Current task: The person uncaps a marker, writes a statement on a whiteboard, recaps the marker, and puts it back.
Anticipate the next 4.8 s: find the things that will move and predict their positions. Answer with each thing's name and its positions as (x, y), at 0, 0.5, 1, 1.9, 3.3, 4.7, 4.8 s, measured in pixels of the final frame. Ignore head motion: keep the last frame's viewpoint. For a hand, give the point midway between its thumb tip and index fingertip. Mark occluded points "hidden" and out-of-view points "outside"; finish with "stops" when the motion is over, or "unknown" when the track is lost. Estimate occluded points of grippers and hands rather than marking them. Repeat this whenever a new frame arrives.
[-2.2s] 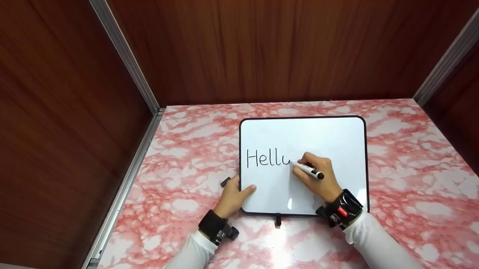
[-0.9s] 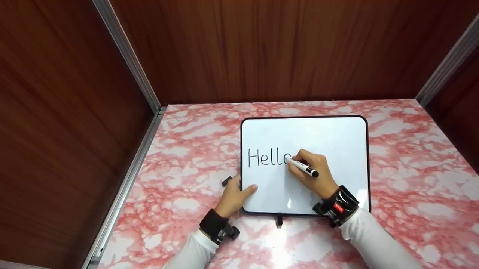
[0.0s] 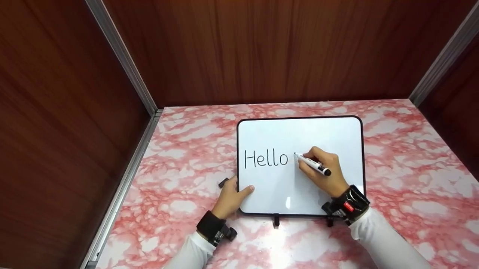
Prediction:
white whiteboard marker: (314, 164) (318, 165) (317, 165) (319, 174) (324, 173) (332, 166) (332, 166)
right hand: (306, 158) (311, 160) (310, 160) (311, 167) (317, 167) (324, 160) (324, 160)

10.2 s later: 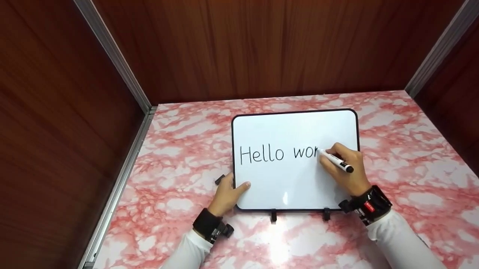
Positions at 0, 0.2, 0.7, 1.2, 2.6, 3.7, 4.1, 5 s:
white whiteboard marker: (335, 160) (338, 159) (338, 159) (342, 154) (341, 164) (345, 166) (352, 162) (351, 160)
right hand: (328, 154) (329, 153) (330, 153) (335, 147) (334, 158) (338, 161) (343, 155) (343, 153)

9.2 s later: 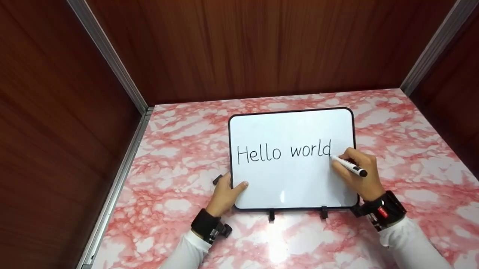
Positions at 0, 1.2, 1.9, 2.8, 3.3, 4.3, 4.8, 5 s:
white whiteboard marker: (350, 165) (361, 155) (360, 152) (360, 162) (362, 163) stops
right hand: (342, 160) (352, 147) (352, 145) (352, 156) stops

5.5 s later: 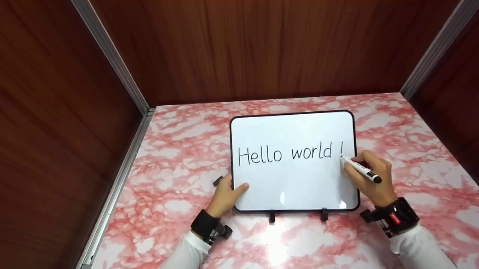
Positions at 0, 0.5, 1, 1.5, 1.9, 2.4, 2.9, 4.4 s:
white whiteboard marker: (362, 170) (357, 176) (348, 182) (341, 187) (336, 193) (331, 195) (324, 190) (306, 198)
black marker cap: (217, 181) (217, 181) (217, 181) (217, 181) (220, 179) (215, 172) (242, 172) (281, 198)
left hand: (250, 177) (250, 177) (227, 164) (222, 171) (221, 178) (218, 171) (248, 169) (285, 197)
right hand: (353, 162) (348, 168) (336, 175) (328, 182) (324, 188) (325, 189) (324, 188) (308, 198)

